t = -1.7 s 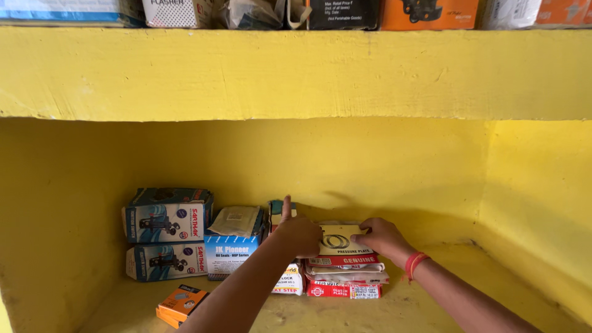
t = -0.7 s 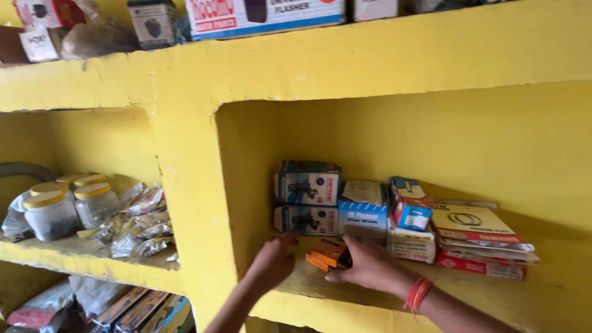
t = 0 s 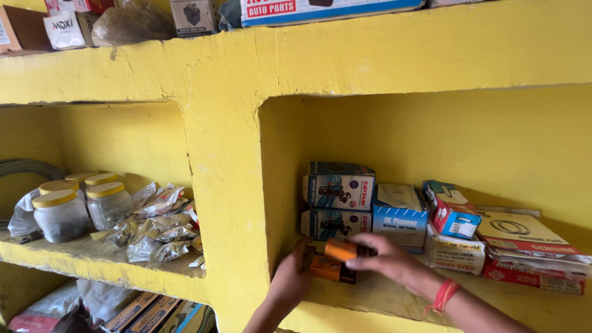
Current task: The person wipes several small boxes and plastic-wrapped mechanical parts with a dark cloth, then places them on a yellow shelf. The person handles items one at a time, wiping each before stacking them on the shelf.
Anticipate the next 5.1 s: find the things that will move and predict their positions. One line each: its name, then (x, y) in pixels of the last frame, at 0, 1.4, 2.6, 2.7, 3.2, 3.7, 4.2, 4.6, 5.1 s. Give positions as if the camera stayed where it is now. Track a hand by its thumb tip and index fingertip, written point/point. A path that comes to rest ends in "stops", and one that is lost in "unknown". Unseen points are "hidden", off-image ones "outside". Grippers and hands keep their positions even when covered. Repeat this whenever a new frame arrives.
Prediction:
small orange and black box: (346, 250) (311, 255) (316, 264) stops
small orange and black box: (331, 269) (304, 277) stops
left hand: (308, 267)/(312, 236) (243, 300)/(259, 281) (334, 262)/(351, 250) (379, 264)/(403, 254) outside outside outside outside outside
right hand: (348, 265)/(348, 242) (313, 275)/(325, 229) (403, 267)/(417, 212) (462, 269)/(476, 214) outside unknown

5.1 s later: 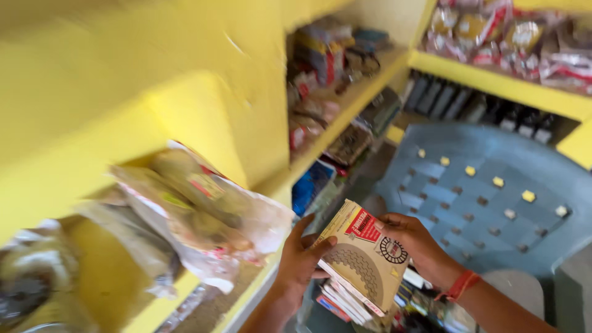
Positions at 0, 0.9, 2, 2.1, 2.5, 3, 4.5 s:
beige clutch plate box with red label: (364, 254) outside hidden hidden hidden hidden hidden

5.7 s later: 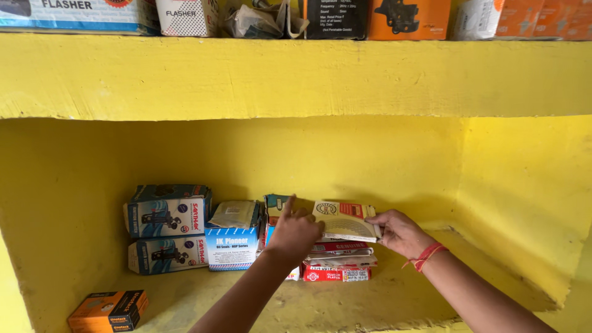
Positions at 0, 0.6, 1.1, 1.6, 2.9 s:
beige clutch plate box with red label: (345, 221) (333, 225) (329, 223) (328, 221) hidden
left hand: (312, 235)/(315, 231) (296, 235)/(299, 236) (306, 241)/(292, 238) (308, 230)/(295, 241) outside
right hand: (374, 218)/(374, 219) (358, 217)/(357, 218) (347, 217)/(351, 224) (350, 213)/(355, 216) outside

